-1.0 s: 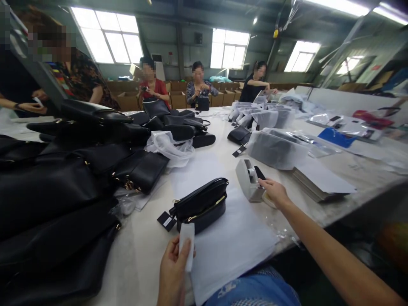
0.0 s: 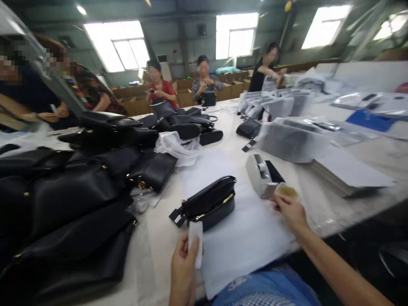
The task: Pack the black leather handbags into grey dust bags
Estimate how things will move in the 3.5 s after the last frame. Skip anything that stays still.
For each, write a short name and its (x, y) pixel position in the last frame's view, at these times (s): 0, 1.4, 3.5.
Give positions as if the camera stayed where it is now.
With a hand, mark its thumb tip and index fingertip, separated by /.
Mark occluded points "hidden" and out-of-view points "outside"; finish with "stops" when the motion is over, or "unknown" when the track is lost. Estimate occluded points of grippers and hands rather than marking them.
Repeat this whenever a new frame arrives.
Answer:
right hand: (275, 193)/(272, 197) (200, 233)/(200, 241) (268, 199)/(265, 201)

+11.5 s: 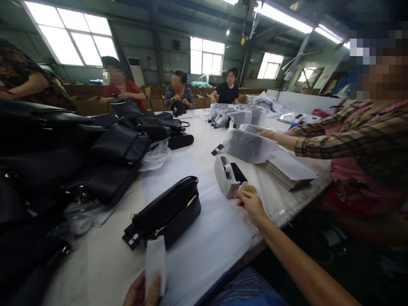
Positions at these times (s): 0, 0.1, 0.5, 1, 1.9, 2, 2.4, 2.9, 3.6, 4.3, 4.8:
black leather handbag with gold zipper: (168, 214) (168, 214) (168, 214) (168, 214) (168, 214) (168, 214) (171, 210) (183, 191) (188, 195) stops
small white paper sleeve: hidden hidden (155, 267) (155, 271) (156, 270) (155, 271) (157, 244) hidden hidden hidden hidden
right hand: (235, 190)/(235, 194) (235, 192)/(236, 196) (206, 241)/(205, 239) (165, 273)/(168, 287) (153, 275)/(148, 265) (155, 277)/(150, 267) (194, 192)/(190, 163) (211, 182)/(197, 180) (245, 184)/(241, 176) (185, 164)/(182, 155) (180, 163)/(179, 165)

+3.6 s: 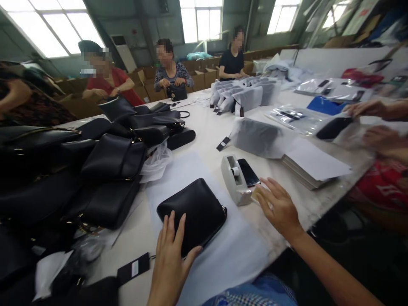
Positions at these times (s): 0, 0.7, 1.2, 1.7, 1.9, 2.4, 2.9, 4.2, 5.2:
black leather handbag with gold zipper: (193, 216) (195, 216) (195, 213) (195, 210) (194, 209) (192, 208) (192, 208) (193, 220) (195, 216)
translucent white wrapping sheet: (207, 234) (207, 234) (207, 234) (181, 181) (181, 180) (183, 180) (184, 176) (193, 206) (201, 235)
left hand: (190, 242)/(181, 217) (193, 246)/(189, 214) unknown
right hand: (258, 198)/(253, 188) (186, 173)/(182, 163) (182, 167)/(181, 169) (184, 167)/(182, 167) (183, 174)/(184, 171) (182, 168)/(179, 165) (182, 162)/(180, 165) (215, 212)/(205, 214) (235, 268)/(232, 267)

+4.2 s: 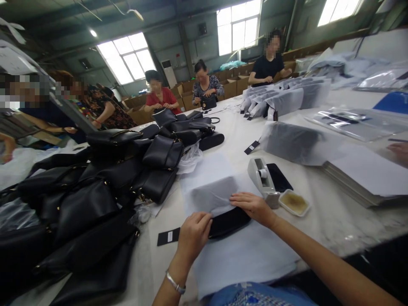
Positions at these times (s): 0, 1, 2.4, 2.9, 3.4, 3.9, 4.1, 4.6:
translucent white wrapping sheet: (218, 200) (225, 231) (225, 228) (225, 226) (222, 211) (220, 204) stops
left hand: (211, 220)/(214, 213) (223, 223)/(222, 206) (223, 239)/(222, 236) (221, 236)/(220, 235) (221, 235)/(220, 234) (214, 217)/(213, 217) (207, 212)/(207, 208) (201, 204)/(205, 193)
right hand: (239, 204)/(229, 204) (256, 259)/(253, 259) (246, 238)/(241, 230) (256, 262)/(250, 261) (243, 232)/(235, 220) (230, 199)/(228, 200) (228, 197)/(227, 198) (227, 195)/(228, 195)

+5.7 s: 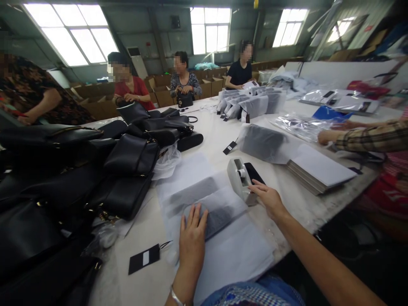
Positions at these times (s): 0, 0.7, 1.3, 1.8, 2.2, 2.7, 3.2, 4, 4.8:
left hand: (202, 223)/(207, 211) (202, 223)/(207, 211) (201, 223)/(207, 210) (200, 223)/(206, 210) (201, 222)/(207, 211) (201, 223)/(207, 211) (201, 222)/(207, 211) (184, 216)/(185, 200) (181, 217)/(183, 199)
right hand: (249, 185)/(248, 188) (254, 199)/(252, 203) (213, 201)/(217, 201) (212, 185)/(217, 180) (251, 185)/(251, 187) (259, 198)/(256, 196) (253, 198)/(254, 204) (200, 212)/(202, 213) (197, 182)/(199, 182)

